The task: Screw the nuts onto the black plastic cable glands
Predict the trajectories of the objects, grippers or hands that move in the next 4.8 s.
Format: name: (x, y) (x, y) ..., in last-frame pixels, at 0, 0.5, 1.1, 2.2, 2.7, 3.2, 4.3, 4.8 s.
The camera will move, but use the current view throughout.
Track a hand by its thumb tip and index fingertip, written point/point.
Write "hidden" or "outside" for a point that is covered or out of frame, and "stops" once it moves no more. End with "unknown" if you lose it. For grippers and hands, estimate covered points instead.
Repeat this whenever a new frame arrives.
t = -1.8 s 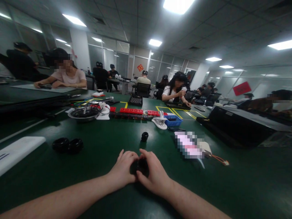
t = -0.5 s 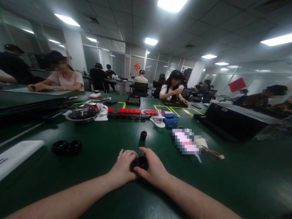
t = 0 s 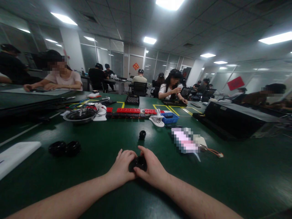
right hand: (138, 170)/(138, 147) (137, 170)/(138, 148) (142, 174)/(135, 153) (136, 170)/(139, 146) (136, 169)/(141, 145) (137, 167)/(140, 147) (137, 166)/(140, 150) (136, 169)/(138, 149)

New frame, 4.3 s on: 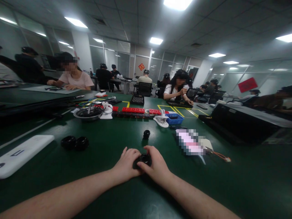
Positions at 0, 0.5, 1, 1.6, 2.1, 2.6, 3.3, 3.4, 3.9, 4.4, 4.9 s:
right hand: (141, 164)/(144, 148) (140, 166)/(143, 147) (139, 166)/(142, 147) (145, 169)/(140, 148) (143, 169)/(142, 146) (144, 164)/(144, 144) (139, 166)/(138, 148) (140, 167)/(139, 146) (155, 156)/(159, 169) (154, 160)/(160, 171) (146, 156)/(150, 144)

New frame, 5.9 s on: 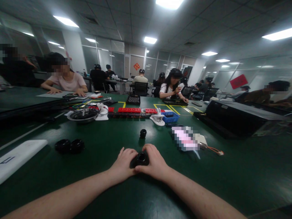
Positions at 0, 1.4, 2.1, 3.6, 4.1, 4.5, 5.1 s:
right hand: (137, 169)/(142, 152) (141, 163)/(140, 154) (141, 162)/(142, 150) (138, 172)/(138, 148) (143, 173)/(136, 152) (136, 169)/(139, 151) (142, 168)/(138, 154)

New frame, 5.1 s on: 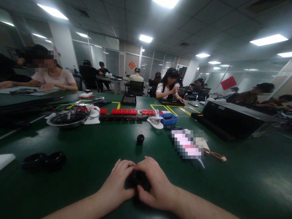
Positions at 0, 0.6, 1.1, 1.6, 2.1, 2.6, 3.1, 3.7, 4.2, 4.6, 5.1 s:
right hand: (140, 190)/(135, 171) (136, 197)/(138, 165) (134, 201)/(136, 163) (143, 191)/(140, 159) (140, 188)/(139, 157) (138, 191)/(138, 158) (142, 190)/(139, 159) (140, 192)/(138, 157) (137, 191)/(139, 155) (138, 191)/(138, 157) (143, 188)/(135, 166)

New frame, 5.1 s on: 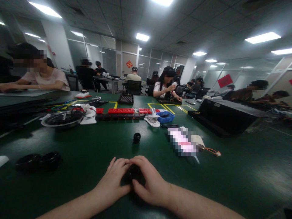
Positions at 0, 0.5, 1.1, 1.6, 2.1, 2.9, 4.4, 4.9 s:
right hand: (137, 184)/(130, 162) (134, 183)/(131, 158) (132, 190)/(131, 156) (130, 189)/(136, 150) (129, 187)/(136, 149) (132, 184)/(132, 157) (135, 180)/(135, 155) (134, 184)/(132, 159)

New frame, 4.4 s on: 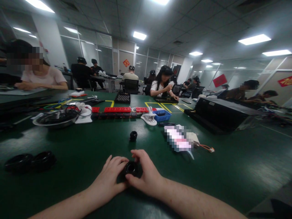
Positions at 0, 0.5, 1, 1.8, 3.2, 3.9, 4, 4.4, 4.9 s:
black plastic cable gland body: (125, 173) (124, 173) (125, 174) (125, 174) (125, 173) (125, 174) (124, 174) (124, 174) outside
black plastic gland nut: (132, 169) (133, 169) (133, 169) (133, 169) (133, 169) (132, 170) (132, 170) (142, 150) (135, 160)
left hand: (128, 180)/(131, 167) (126, 179)/(131, 165) (125, 180)/(131, 166) (129, 182)/(131, 167) (127, 181)/(132, 167) (127, 180)/(130, 167) (127, 179)/(131, 165) (129, 184)/(127, 171) outside/(15, 208)
right hand: (131, 177)/(131, 152) (130, 180)/(128, 156) (128, 182)/(128, 153) (125, 185)/(130, 151) (126, 183)/(132, 150) (129, 184)/(129, 152) (126, 184)/(128, 153) (140, 158)/(143, 141) (133, 166)/(137, 149)

